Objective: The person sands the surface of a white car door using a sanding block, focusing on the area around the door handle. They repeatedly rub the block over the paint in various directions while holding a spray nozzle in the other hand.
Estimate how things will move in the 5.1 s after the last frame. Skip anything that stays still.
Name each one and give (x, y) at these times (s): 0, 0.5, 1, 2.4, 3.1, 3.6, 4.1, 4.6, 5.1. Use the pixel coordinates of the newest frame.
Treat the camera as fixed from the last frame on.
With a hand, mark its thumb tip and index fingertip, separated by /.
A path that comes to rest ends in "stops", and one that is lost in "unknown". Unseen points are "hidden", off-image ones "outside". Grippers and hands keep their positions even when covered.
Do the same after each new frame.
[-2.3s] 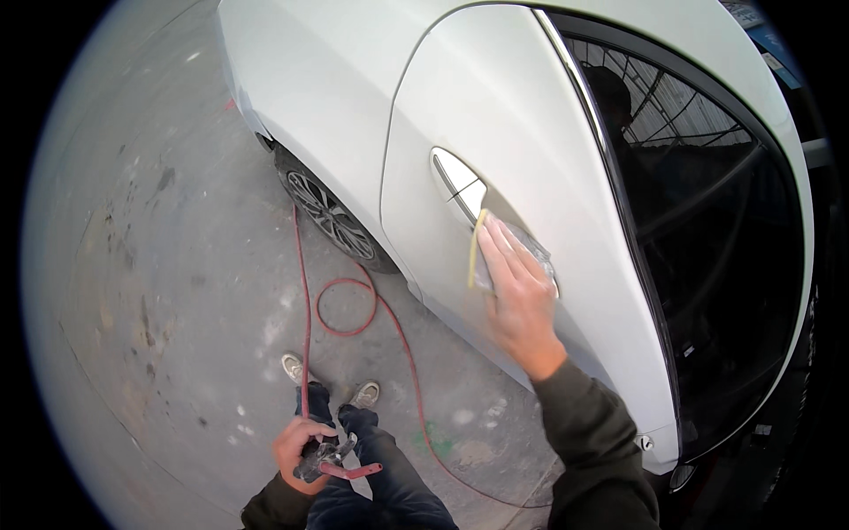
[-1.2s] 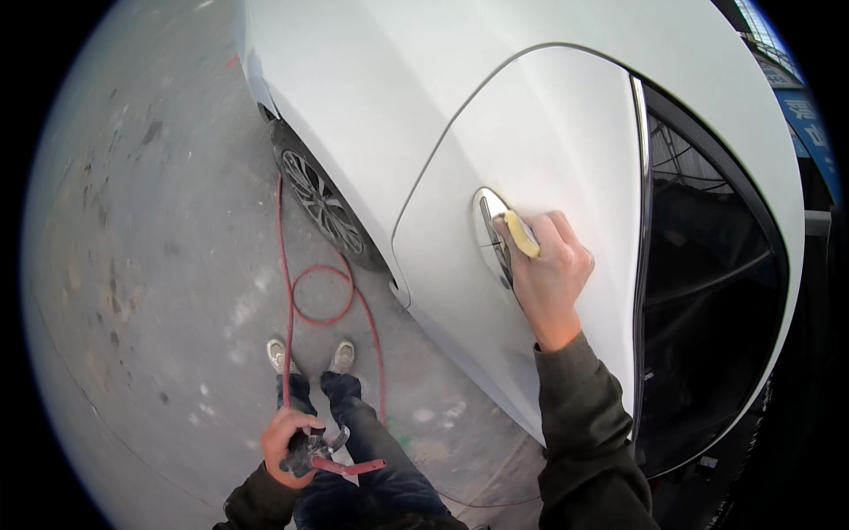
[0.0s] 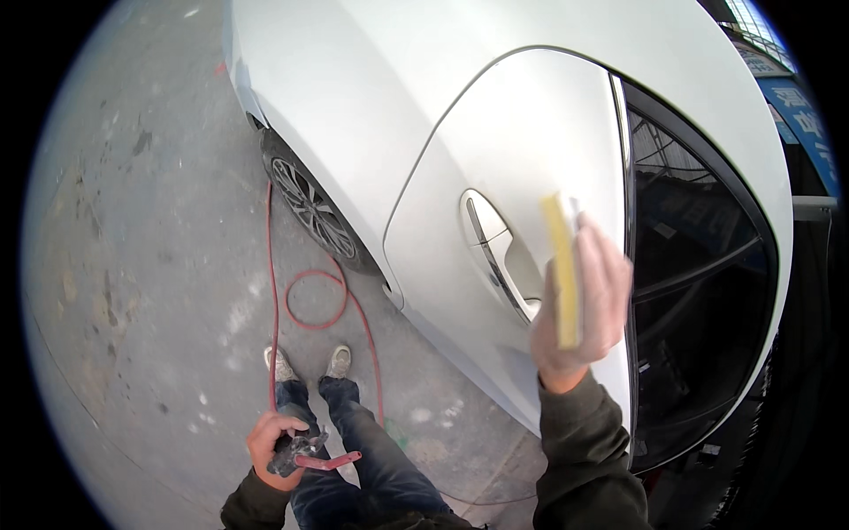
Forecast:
yellow and grey sanding sponge: (565, 270) (495, 283) (431, 244) (539, 253) (523, 250) (512, 243) (514, 255) (505, 240) (520, 251)
air blow gun with red nozzle and hose: (297, 453) (298, 451) (315, 446) (288, 464) (263, 451) stops
left hand: (322, 451)/(295, 429) (314, 444)/(294, 431) (337, 443)/(322, 424) (307, 453)/(291, 441) (278, 454)/(265, 430) (289, 446)/(275, 435) (285, 454)/(274, 432) (287, 440)/(273, 433) (295, 450)/(274, 434)
right hand: (537, 259)/(561, 223) (503, 311)/(499, 262) (475, 276)/(463, 215) (529, 246)/(549, 234) (524, 240)/(521, 227) (520, 236)/(508, 217) (522, 254)/(509, 229) (518, 237)/(503, 216) (530, 262)/(524, 248)

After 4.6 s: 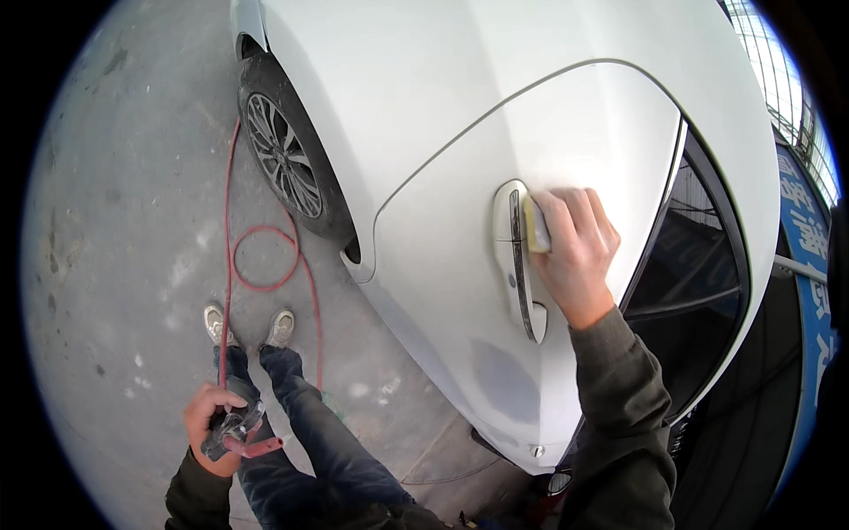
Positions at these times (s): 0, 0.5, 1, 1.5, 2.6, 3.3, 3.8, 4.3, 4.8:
yellow and grey sanding sponge: (535, 224) (539, 237) (542, 317) (543, 347) (510, 390) (393, 391) (334, 277) (472, 369) (490, 337)
air blow gun with red nozzle and hose: (233, 432) (229, 431) (235, 428) (215, 429) (423, 413) (429, 297) (422, 191) (394, 142) (407, 139)
left hand: (250, 416)/(234, 408) (260, 429)/(236, 410) (263, 423)/(239, 410) (241, 420)/(223, 407) (422, 427)/(437, 407) (385, 322)/(359, 311) (379, 242)/(369, 231) (367, 198)/(361, 200) (387, 195)/(389, 199)
right hand: (543, 224)/(543, 201) (542, 250)/(547, 236) (547, 316)/(549, 300) (545, 343)/(550, 326) (522, 389)/(515, 382) (428, 398)/(401, 368) (384, 284)/(367, 305) (502, 352)/(483, 346) (517, 342)/(507, 340)

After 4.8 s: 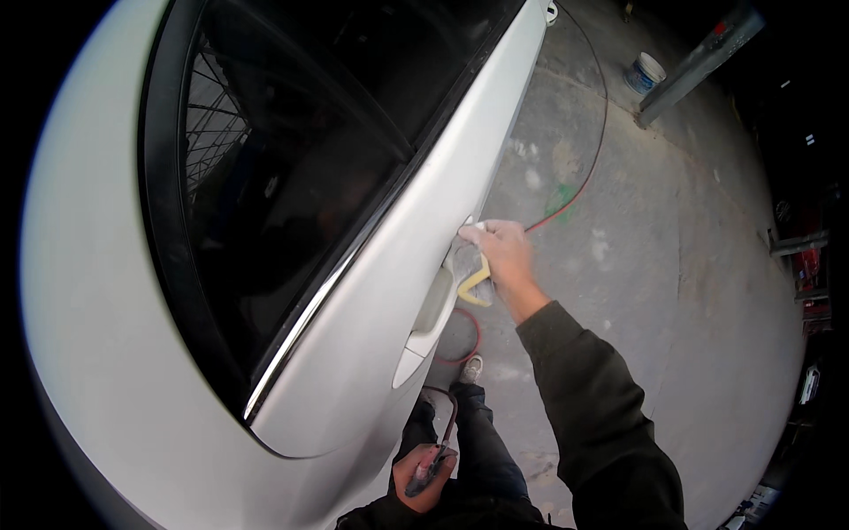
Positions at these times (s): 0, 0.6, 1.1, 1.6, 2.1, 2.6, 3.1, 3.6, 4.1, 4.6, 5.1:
yellow and grey sanding sponge: (474, 274) (540, 279) (566, 349) (591, 357) hidden hidden hidden hidden (591, 310) (579, 293) (590, 295)
air blow gun with red nozzle and hose: (426, 473) (480, 408) (555, 396) (623, 355) (565, 315) (531, 297) (564, 303) (572, 302) (583, 309) (584, 297) (593, 305)
left hand: (451, 461)/(450, 456) (503, 391)/(470, 369) (566, 373)/(528, 377) (625, 342)/(611, 356) (568, 304)/(556, 310) (554, 286)/(549, 296) (584, 294)/(573, 297) (591, 291)/(585, 293) (582, 300)/(571, 302) (593, 287)/(578, 290) (591, 297)/(584, 297)
right hand: (465, 229)/(466, 237) (521, 267)/(509, 258) (543, 338)/(525, 354) (596, 348)/(598, 348) (580, 324)/(572, 327) (556, 290)/(542, 294) (593, 293)/(586, 301) (598, 295)/(594, 298) (596, 312)/(594, 315) (593, 292)/(593, 289) (595, 298)/(593, 299)

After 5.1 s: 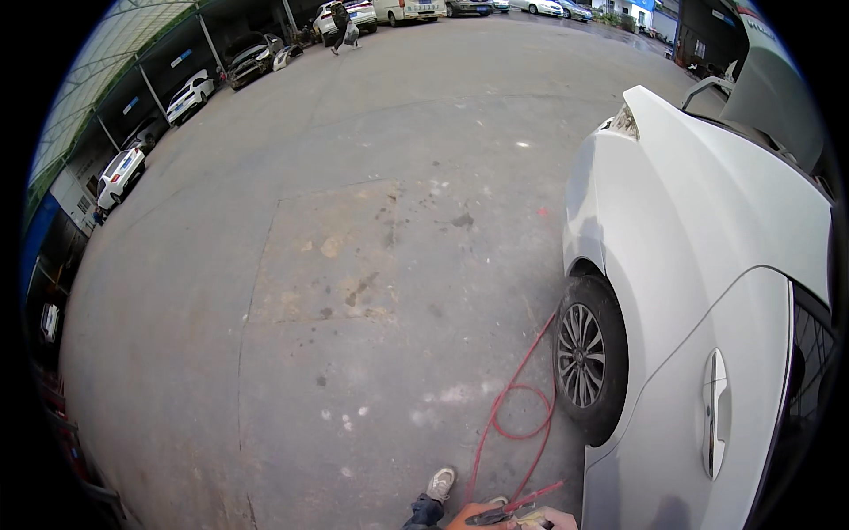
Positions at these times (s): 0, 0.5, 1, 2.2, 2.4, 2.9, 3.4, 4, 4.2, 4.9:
yellow and grey sanding sponge: (533, 522) (531, 529) outside (717, 471) (727, 447) (698, 508) outside (690, 513) (729, 475) (717, 480)
air blow gun with red nozzle and hose: (494, 514) (491, 525) (488, 521) outside outside (505, 529) (568, 523) (554, 529) (541, 526) (532, 523)
left hand: (508, 520)/(511, 515) (506, 528)/(513, 514) (506, 529)/(504, 525) outside/(518, 528) outside/(521, 529) outside/(519, 528) outside/(582, 519) outside/(572, 517) outside/(557, 516) outside/(547, 515)
right hand: (524, 523)/(523, 520) (523, 525)/(523, 527) outside/(525, 527) (716, 467)/(722, 465) (727, 445)/(730, 443) (697, 501)/(703, 500) (591, 521)/(605, 516) (694, 506)/(697, 501) (725, 469)/(737, 465) (719, 478)/(726, 463)

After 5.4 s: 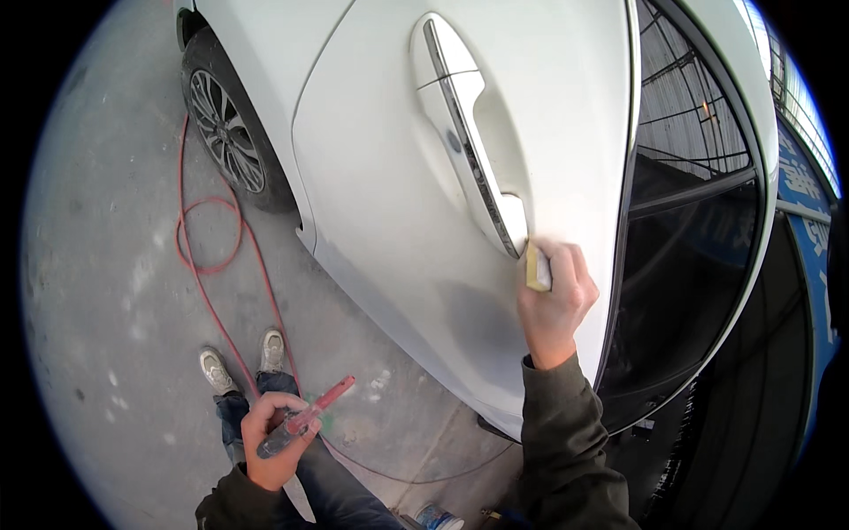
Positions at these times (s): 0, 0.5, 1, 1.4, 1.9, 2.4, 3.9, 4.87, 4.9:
yellow and grey sanding sponge: (537, 266) (547, 260) (539, 284) (534, 320) (534, 242) (521, 106) (492, 66) (491, 75) (474, 49)
air blow gun with red nozzle and hose: (288, 431) (275, 434) (263, 434) (252, 430) (253, 437) (257, 445) (221, 412) (193, 413) (191, 412)
left hand: (317, 427)/(298, 412) (306, 430)/(288, 415) (296, 426)/(278, 413) (284, 429)/(265, 415) (284, 434)/(265, 423) (289, 441)/(268, 431) (246, 411)/(230, 399) (220, 413)/(205, 403) (218, 415)/(203, 405)
right hand: (534, 259)/(538, 242) (543, 251)/(547, 233) (537, 274)/(540, 259) (527, 310)/(533, 302) (537, 238)/(542, 219) (521, 104)/(532, 91) (506, 75)/(489, 41) (507, 79)/(489, 46) (505, 71)/(485, 37)

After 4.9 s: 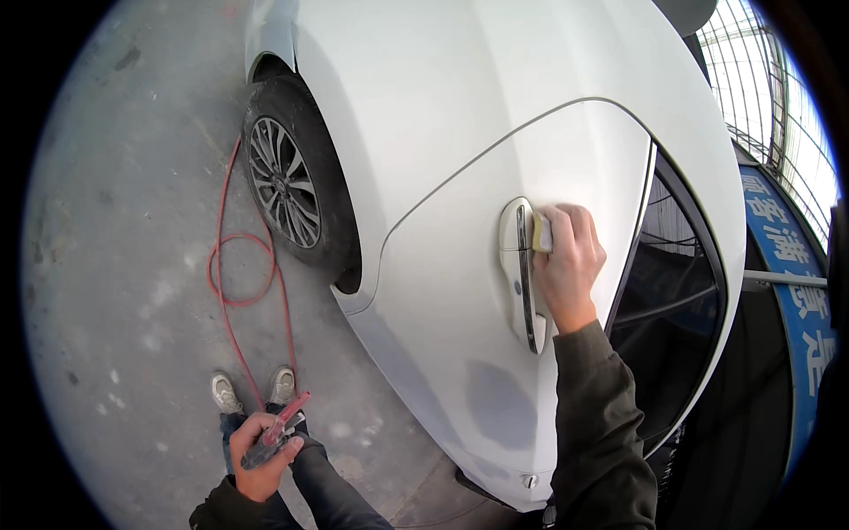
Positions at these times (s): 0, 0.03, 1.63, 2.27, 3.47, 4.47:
yellow and grey sanding sponge: (541, 232) (535, 211) (332, 288) (485, 139) (484, 165) (451, 180)
air blow gun with red nozzle and hose: (271, 441) (268, 441) (403, 42) outside outside outside
left hand: (298, 443)/(283, 434) (297, 444)/(281, 435) (370, 105)/(356, 101) outside outside outside
right hand: (550, 233)/(546, 214) (549, 227)/(545, 207) (361, 300)/(347, 292) (487, 184)/(481, 170) (474, 150)/(513, 186) (448, 163)/(467, 200)

